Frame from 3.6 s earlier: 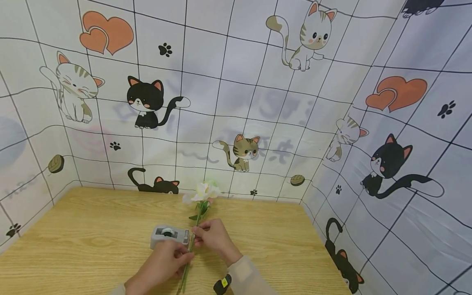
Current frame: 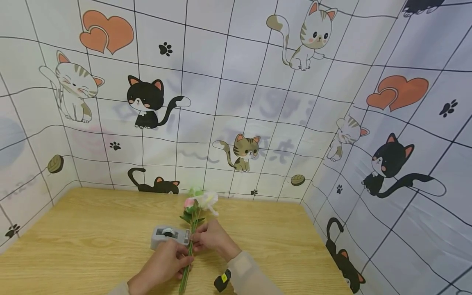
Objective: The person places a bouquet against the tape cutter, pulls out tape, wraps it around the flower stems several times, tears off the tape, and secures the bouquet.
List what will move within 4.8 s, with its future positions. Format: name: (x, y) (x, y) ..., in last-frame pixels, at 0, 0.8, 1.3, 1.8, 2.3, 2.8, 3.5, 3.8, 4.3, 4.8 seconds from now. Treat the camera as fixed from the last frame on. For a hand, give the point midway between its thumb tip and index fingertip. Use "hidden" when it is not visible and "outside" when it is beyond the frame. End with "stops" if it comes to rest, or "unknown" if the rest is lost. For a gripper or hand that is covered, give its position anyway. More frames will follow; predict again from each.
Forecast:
bouquet of pink, white and green flowers: (193, 228) (194, 229) (198, 227) (200, 222) (204, 216) (206, 214) (207, 212) stops
left hand: (195, 261) (195, 262) (198, 260) (199, 257) (200, 254) (202, 255) (205, 255) stops
right hand: (192, 239) (197, 243) (199, 237) (200, 232) (202, 228) (202, 227) (203, 227) (205, 229) (206, 229) (202, 229)

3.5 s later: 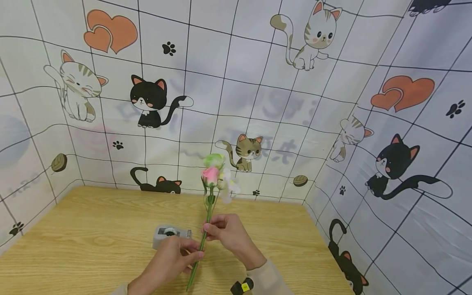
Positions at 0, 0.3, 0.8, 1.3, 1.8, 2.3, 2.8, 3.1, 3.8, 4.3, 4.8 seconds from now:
right hand: (205, 227) (208, 229) (208, 229) (204, 229) (206, 231) (207, 231) (208, 232) stops

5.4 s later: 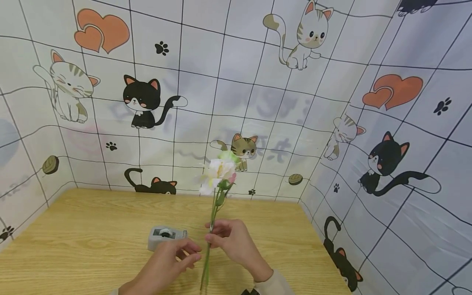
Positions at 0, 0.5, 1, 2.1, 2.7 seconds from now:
bouquet of pink, white and green flowers: (214, 214) (223, 214) (238, 215) (260, 225) (267, 228)
left hand: (204, 256) (195, 248) (180, 236) (146, 229) (137, 230)
right hand: (207, 233) (217, 231) (234, 231) (262, 237) (270, 242)

